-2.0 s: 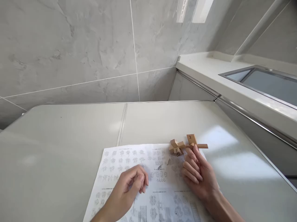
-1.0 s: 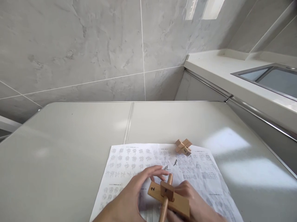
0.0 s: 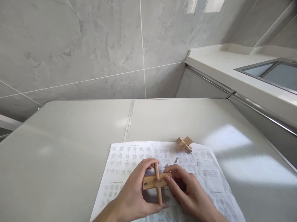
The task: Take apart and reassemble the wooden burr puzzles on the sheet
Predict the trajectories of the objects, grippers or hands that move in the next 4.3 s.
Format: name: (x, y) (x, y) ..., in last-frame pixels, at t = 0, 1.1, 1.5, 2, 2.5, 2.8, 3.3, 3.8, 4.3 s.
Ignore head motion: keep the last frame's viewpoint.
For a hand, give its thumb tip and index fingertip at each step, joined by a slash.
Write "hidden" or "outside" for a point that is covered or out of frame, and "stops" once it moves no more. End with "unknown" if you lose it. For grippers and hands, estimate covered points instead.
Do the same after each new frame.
flat wooden piece with side notch: (158, 184) (157, 178) (141, 164) (119, 147) (116, 147) stops
flat wooden slotted piece marked 2: (156, 181) (161, 174) (161, 169) (160, 171) stops
flat wooden notched piece marked 1: (161, 183) (164, 170) (165, 167) (164, 170) stops
left hand: (167, 209)/(160, 164) (166, 199)/(155, 159) (148, 178)/(141, 148) (125, 150)/(117, 134) (127, 159)/(127, 139) (148, 177)/(154, 163) (152, 177)/(158, 168) stops
right hand: (165, 175)/(165, 182) (170, 166)/(168, 171) (171, 166)/(170, 169) (171, 166)/(169, 168) (170, 166)/(169, 169) (170, 167)/(168, 169) (170, 170)/(168, 169) (170, 170)/(165, 168) (171, 171)/(164, 167)

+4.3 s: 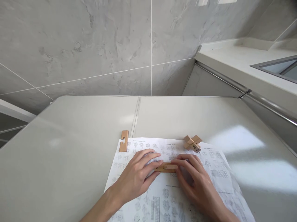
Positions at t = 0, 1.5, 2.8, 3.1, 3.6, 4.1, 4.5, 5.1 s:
flat wooden slotted piece marked 2: (166, 168) (166, 175) (166, 170) (166, 171) (165, 171) (160, 173) (151, 183) (140, 154)
flat wooden notched piece marked 1: (170, 166) (176, 170) (170, 163) (170, 164) (171, 164) (168, 169) (160, 179) (147, 153)
left hand: (158, 171)/(165, 164) (160, 176)/(166, 170) (154, 164)/(159, 161) (155, 166)/(161, 163) (153, 163)/(160, 161) (155, 166)/(160, 159) (168, 203)/(168, 168) (150, 163)/(155, 152)
right hand: (178, 168)/(170, 163) (179, 172)/(172, 173) (176, 168)/(173, 165) (176, 168)/(174, 165) (176, 168)/(174, 166) (175, 171)/(171, 168) (172, 178)/(162, 175) (173, 177)/(166, 178)

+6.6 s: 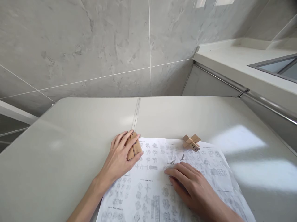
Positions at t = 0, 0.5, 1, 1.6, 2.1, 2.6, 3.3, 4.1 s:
notched wooden block marked Z: (194, 146) (194, 146) (194, 146) (194, 146) (191, 145) (168, 165) (167, 189) (170, 204)
notched wooden block: (187, 140) (187, 140) (187, 140) (187, 140) (184, 141) (161, 165) (156, 185) (157, 196)
notched wooden block: (195, 139) (195, 139) (195, 139) (195, 139) (189, 137) (167, 173) (162, 191) (163, 195)
left hand: (140, 151)/(140, 136) (140, 149)/(138, 136) (137, 149)/(136, 137) (143, 158)/(149, 153) (152, 170)/(160, 174) (167, 196)/(160, 157) outside/(171, 173) outside/(176, 185)
right hand: (173, 177)/(166, 177) (173, 176)/(166, 178) (173, 175)/(166, 177) (187, 158)/(188, 152) (190, 154)/(189, 144) (179, 178)/(174, 180) (171, 188)/(169, 188) (163, 203)/(177, 203)

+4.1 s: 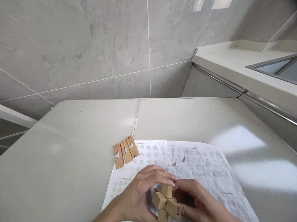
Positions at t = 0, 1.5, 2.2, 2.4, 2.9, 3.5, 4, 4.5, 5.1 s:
notched wooden block marked Z: (173, 208) (169, 211) (170, 196) (170, 193) (172, 184) (171, 175) (170, 175) hidden hidden
notched wooden block: (160, 200) (158, 206) (159, 189) (159, 186) (159, 179) (152, 167) (154, 168) (162, 181) (163, 185)
notched wooden block: (166, 199) (164, 200) (165, 200) (164, 197) (161, 189) (154, 176) (156, 176) (163, 191) (164, 195)
left hand: outside/(178, 188) outside/(176, 190) outside/(169, 184) outside/(169, 183) (182, 221)/(166, 177) (171, 189)/(159, 165) (172, 192)/(161, 165) outside/(171, 171) outside/(172, 176)
right hand: (165, 208)/(180, 207) (169, 199)/(167, 204) (168, 192)/(168, 191) (169, 191)/(167, 185) (170, 192)/(165, 178) (174, 180)/(171, 175) (173, 177)/(175, 178) (172, 184)/(167, 175) (175, 184)/(168, 183)

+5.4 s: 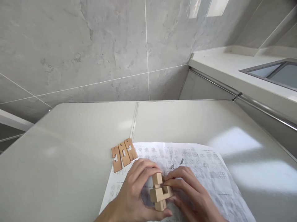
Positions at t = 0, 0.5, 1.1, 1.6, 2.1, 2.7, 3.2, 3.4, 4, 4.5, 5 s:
notched wooden block marked Z: hidden (164, 179) (164, 179) (164, 179) (164, 179) (161, 189) (160, 206) (135, 211) (107, 212) (101, 218) outside
notched wooden block: (161, 194) (161, 195) (173, 165) (171, 169) (171, 179) (167, 186) outside hidden hidden hidden hidden
notched wooden block: (159, 191) (158, 189) (157, 191) (155, 179) (156, 184) (154, 191) outside hidden hidden hidden hidden
left hand: (177, 220)/(165, 176) (177, 219)/(164, 179) (171, 207)/(159, 178) (165, 189)/(155, 169) (165, 198)/(162, 169) (164, 196)/(166, 171) (158, 197)/(155, 177) (140, 195)/(130, 177) (119, 189)/(106, 177) (111, 187)/(103, 175) (117, 169)/(112, 152)
right hand: (172, 192)/(165, 189) (174, 190)/(167, 187) (181, 174)/(179, 173) (176, 175)/(179, 180) (176, 184)/(180, 190) (172, 194)/(172, 197) (171, 184)/(173, 195) stops

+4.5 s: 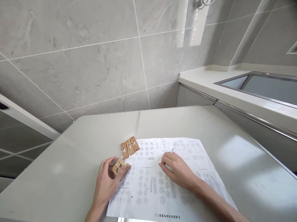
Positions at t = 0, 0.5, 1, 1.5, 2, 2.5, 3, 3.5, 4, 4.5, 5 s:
flat wooden piece with side notch: (124, 150) (124, 148) (131, 149) (137, 150) (146, 152) (147, 153) (149, 153) (149, 150) (150, 147) stops
flat wooden slotted piece marked 2: (130, 147) (130, 147) (130, 145) (140, 147) (153, 155) (154, 156) (154, 156) (154, 156) (156, 155) (157, 153) (156, 151)
flat wooden notched piece marked 1: (135, 144) (135, 144) (135, 144) (144, 147) (161, 155) (160, 156) (162, 157) stops
left hand: (123, 164)/(117, 159) (126, 153)/(123, 144) (138, 154)/(135, 142) (144, 159)/(146, 146) (149, 150)/(152, 150) (145, 156)/(143, 158) (148, 156)/(144, 162) (149, 153)/(147, 155) (157, 157)/(153, 160) (157, 155)/(158, 157) (156, 151)/(158, 157)
right hand: (162, 162)/(165, 170) (162, 162)/(165, 170) (162, 162)/(164, 169) (162, 161)/(164, 169) (168, 151)/(168, 150) (162, 162)/(161, 148) (162, 164)/(161, 149) (163, 163)/(162, 148) (163, 162)/(162, 148) stops

